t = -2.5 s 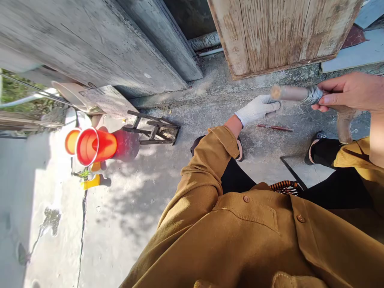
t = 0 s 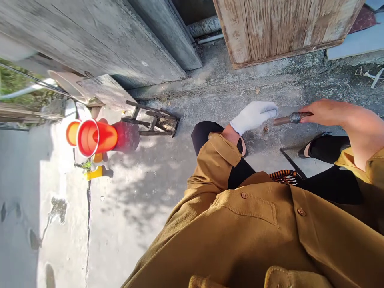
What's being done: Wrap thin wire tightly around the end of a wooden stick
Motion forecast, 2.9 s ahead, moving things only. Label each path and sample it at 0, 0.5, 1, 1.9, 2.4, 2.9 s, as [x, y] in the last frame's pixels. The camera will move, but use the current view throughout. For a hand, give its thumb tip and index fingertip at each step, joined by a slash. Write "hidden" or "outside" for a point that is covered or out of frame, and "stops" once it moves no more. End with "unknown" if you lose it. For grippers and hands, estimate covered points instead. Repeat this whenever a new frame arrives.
bent wooden stick: hidden [322, 90] [309, 123] [313, 117] [310, 97] [318, 108]
thin silver wire: [295, 118] [309, 83] [300, 124] [304, 117] [300, 97] [307, 106]
thin red rod: hidden hidden [262, 133] [257, 142] [246, 114] [267, 137]
left hand: [274, 115]/[277, 119] [281, 123]/[281, 128] [278, 114]/[278, 117] [282, 115]/[280, 119] [287, 128]/[283, 131] [282, 111]/[280, 117]

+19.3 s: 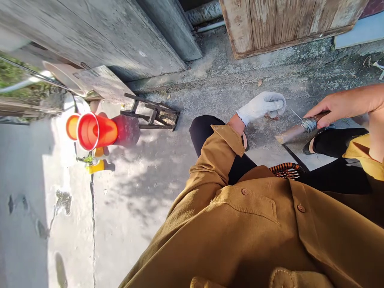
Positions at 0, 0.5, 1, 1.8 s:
bent wooden stick: [317, 121] [335, 68] [334, 85] [352, 59]
thin silver wire: [308, 125] [322, 58] [325, 80] [349, 37]
thin red rod: hidden hidden [262, 133] [273, 133]
left hand: [292, 104]/[281, 111] [300, 110]/[287, 117] [293, 104]/[282, 111] [290, 104]/[290, 108]
right hand: [315, 124]/[315, 118] [318, 75]/[321, 79] [310, 85]/[313, 93] [336, 49]/[345, 63]

